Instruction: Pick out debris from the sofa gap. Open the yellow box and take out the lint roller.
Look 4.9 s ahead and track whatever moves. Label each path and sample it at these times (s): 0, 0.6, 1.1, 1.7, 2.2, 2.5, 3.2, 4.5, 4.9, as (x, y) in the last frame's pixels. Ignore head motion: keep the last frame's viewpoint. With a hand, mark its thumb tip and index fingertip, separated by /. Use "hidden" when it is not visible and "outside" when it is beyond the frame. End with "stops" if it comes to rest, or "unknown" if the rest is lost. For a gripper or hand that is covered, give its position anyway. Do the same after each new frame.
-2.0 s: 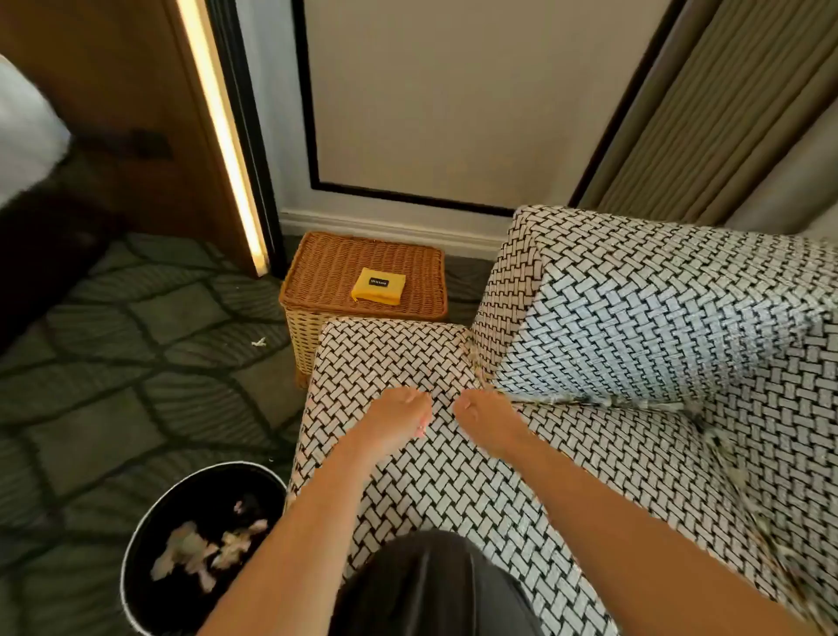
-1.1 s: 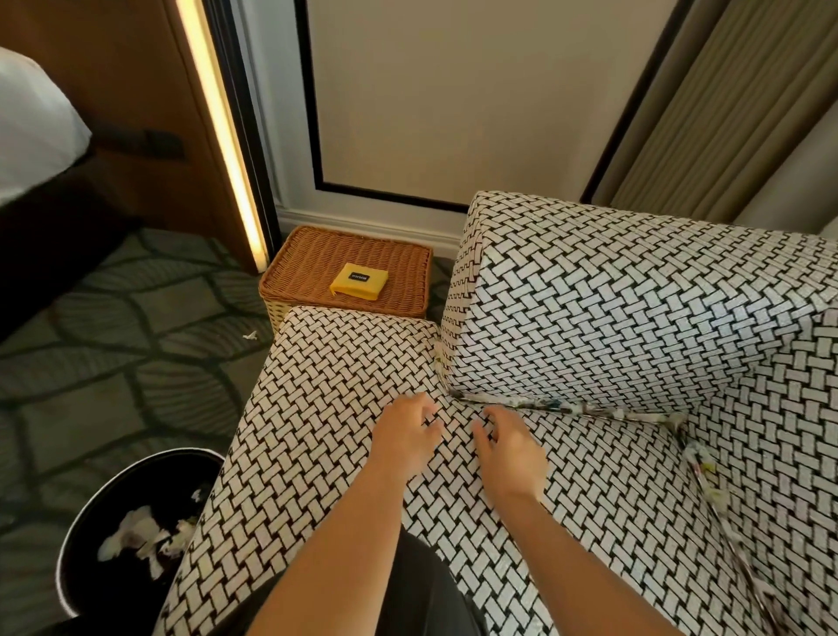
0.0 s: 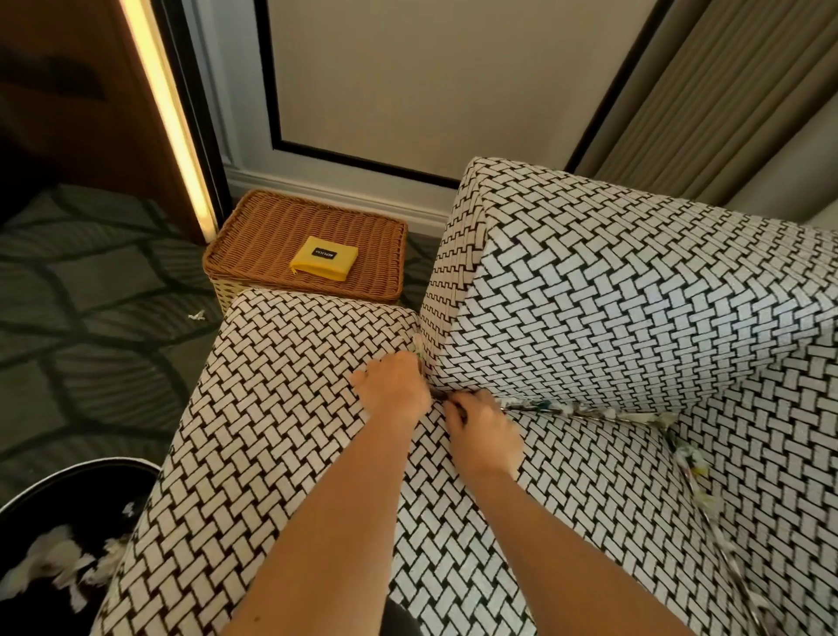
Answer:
crumpled white paper scrap: hidden hidden hidden hidden (454, 398) (466, 417) (363, 444) hidden hidden
left hand: (416, 376)/(414, 366) (428, 379)/(423, 366) (431, 390)/(428, 380) (443, 398)/(427, 385) (445, 391)/(438, 379) (437, 398)/(445, 393) (340, 440)/(358, 453) (281, 299)/(269, 286) (286, 281)/(287, 296)
right hand: (449, 398)/(454, 393) (440, 401)/(452, 393) (443, 404)/(452, 392) (455, 400)/(451, 405) (466, 401)/(462, 409) (474, 418)/(464, 423) (382, 431)/(365, 462) (325, 265)/(318, 261) (328, 260)/(344, 266)

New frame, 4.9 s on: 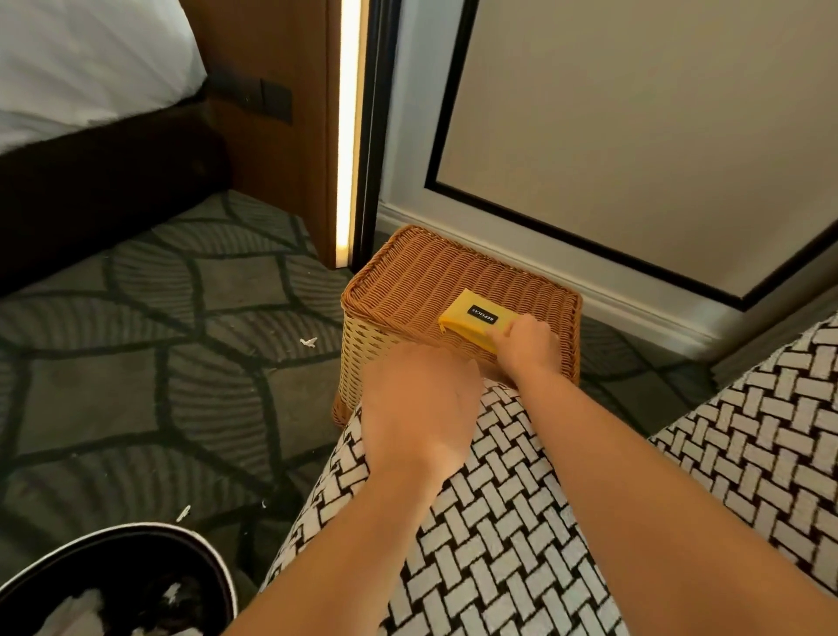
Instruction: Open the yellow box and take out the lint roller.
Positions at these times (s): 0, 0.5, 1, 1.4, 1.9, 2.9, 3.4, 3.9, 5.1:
yellow zip pouch: (478, 320) (480, 314) (482, 312) (492, 327) (562, 501) hidden hidden hidden hidden
left hand: (472, 359)/(451, 371) (471, 363)/(454, 371) (467, 359)/(456, 373) (460, 366)/(446, 363) (534, 540)/(407, 432) unknown
right hand: (494, 325)/(509, 337) (502, 331)/(509, 326) (523, 335)/(519, 330) (547, 341)/(541, 356) (665, 550)/outside unknown

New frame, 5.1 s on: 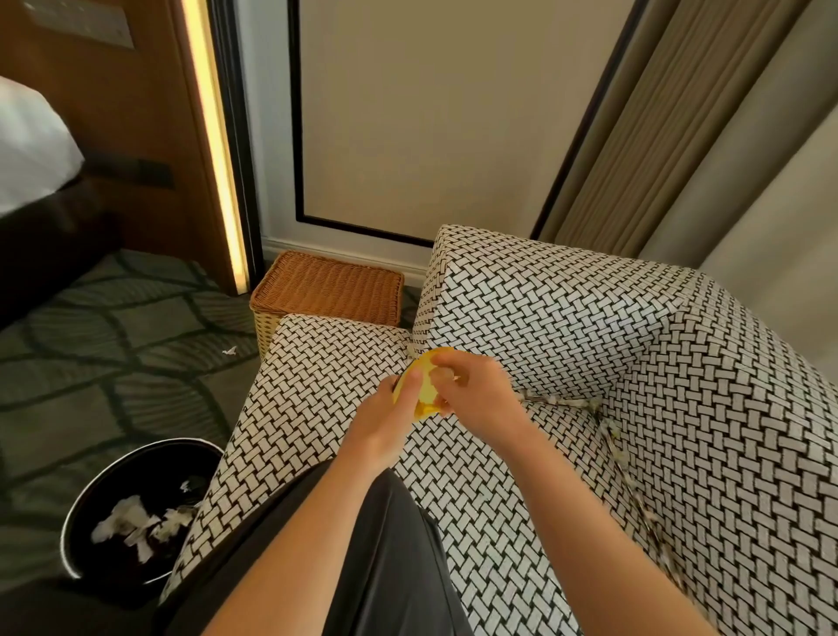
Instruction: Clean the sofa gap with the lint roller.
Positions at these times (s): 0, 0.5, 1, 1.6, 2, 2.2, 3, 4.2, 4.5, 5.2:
yellow zip pouch: (422, 384) (379, 358) (360, 360) (364, 362) (368, 363) (371, 365) (426, 403) (411, 395) (413, 396) (402, 381)
left hand: (417, 363)/(413, 378) (379, 345)/(351, 363) (347, 354)/(332, 371) (351, 354)/(341, 372) (354, 356)/(346, 372) (358, 356)/(349, 373) (417, 380)/(396, 404) (403, 383)/(371, 393) (407, 382)/(377, 395) (393, 366)/(368, 383)
right hand: (439, 370)/(427, 356) (439, 409)/(445, 399) (419, 383)/(433, 382) (428, 380)/(430, 385) (427, 379)/(429, 384) (426, 381)/(423, 390) (469, 407)/(465, 399) (474, 384)/(476, 394) (452, 410)/(448, 420) (452, 407)/(460, 398)

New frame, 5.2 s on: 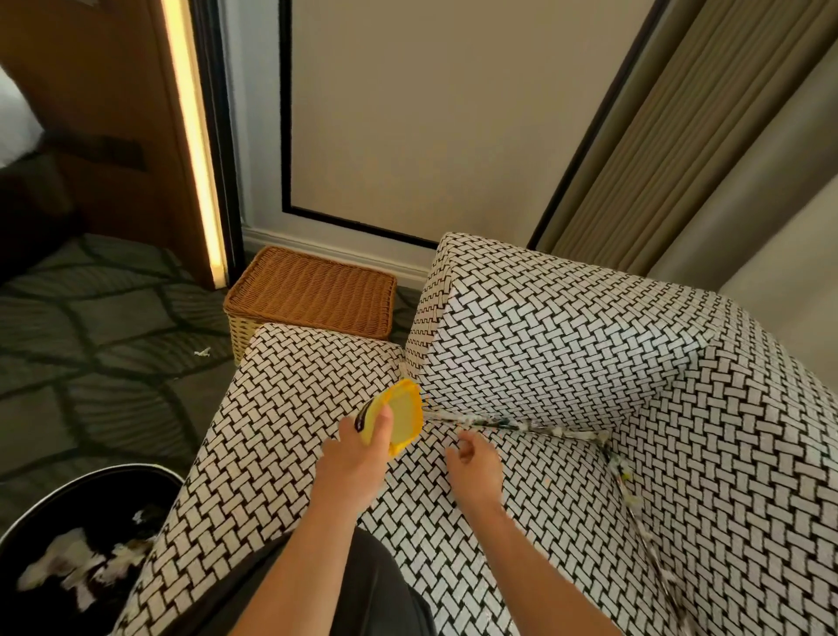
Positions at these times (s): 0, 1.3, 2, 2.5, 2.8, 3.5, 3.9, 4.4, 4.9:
yellow zip pouch: (394, 417) (401, 427) (382, 412) (388, 415) (388, 415) (387, 417) (438, 461) (447, 464) (441, 458)
left hand: (384, 403)/(353, 415) (389, 412)/(359, 426) (362, 399)/(346, 425) (368, 406)/(352, 429) (367, 408)/(350, 430) (371, 404)/(349, 431) (436, 438)/(395, 430) (436, 436)/(415, 462) (430, 437)/(411, 461)
right hand: (450, 444)/(458, 431) (434, 417)/(429, 417) (426, 437)/(432, 413) (415, 422)/(420, 420) (432, 422)/(420, 419) (445, 452)/(444, 447) (497, 490)/(496, 490) (492, 450)/(481, 435) (491, 455)/(496, 445)

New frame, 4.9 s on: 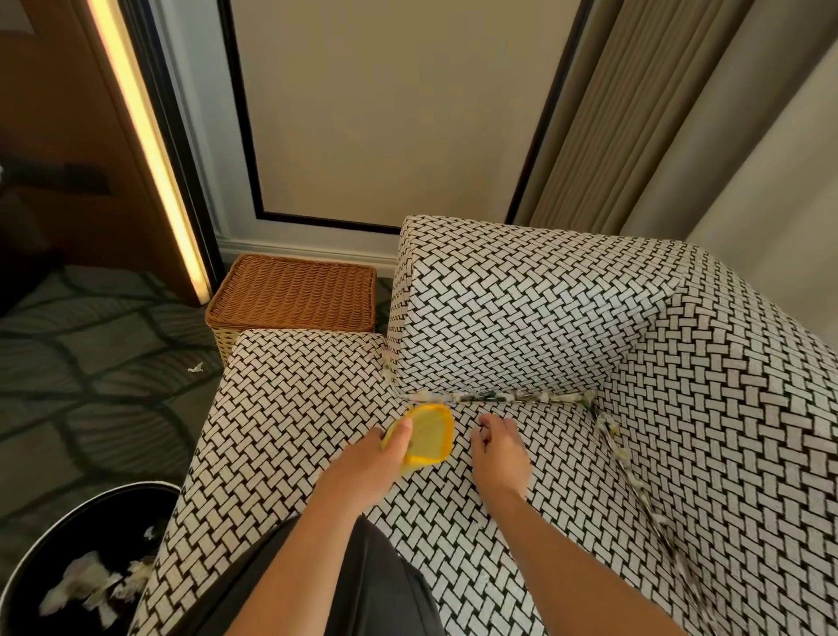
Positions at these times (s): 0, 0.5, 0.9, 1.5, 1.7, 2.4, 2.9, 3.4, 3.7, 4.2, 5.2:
right hand: (478, 427)/(482, 417) (472, 398)/(478, 390) (466, 395)/(469, 398) (464, 390)/(470, 395) (458, 391)/(464, 394) (461, 397)/(470, 394) (441, 423)/(424, 412) (488, 409)/(494, 391) (487, 398)/(486, 385) (481, 390)/(483, 390) (494, 414)/(501, 398)

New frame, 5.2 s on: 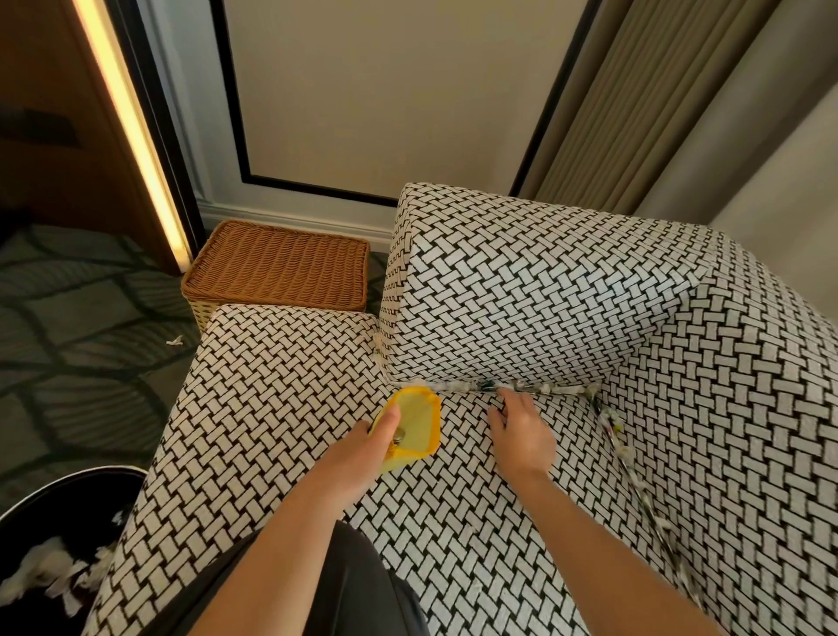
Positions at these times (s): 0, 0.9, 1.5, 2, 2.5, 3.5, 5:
yellow zip pouch: (410, 425) (408, 423) (407, 425) (422, 439) (445, 439) (444, 436) (486, 457)
white paper scrap: hidden hidden (487, 422) (427, 419) hidden hidden hidden
left hand: (398, 404)/(385, 426) (390, 401)/(378, 422) (396, 404)/(381, 430) (417, 420)/(393, 437) (436, 423)/(403, 420) (432, 421)/(404, 422) (469, 451)/(443, 454)
right hand: (492, 407)/(500, 390) (509, 395)/(500, 384) (491, 418)/(489, 437) (441, 415)/(426, 434) (529, 416)/(521, 404) (526, 393)/(516, 381) (556, 408)/(559, 396)

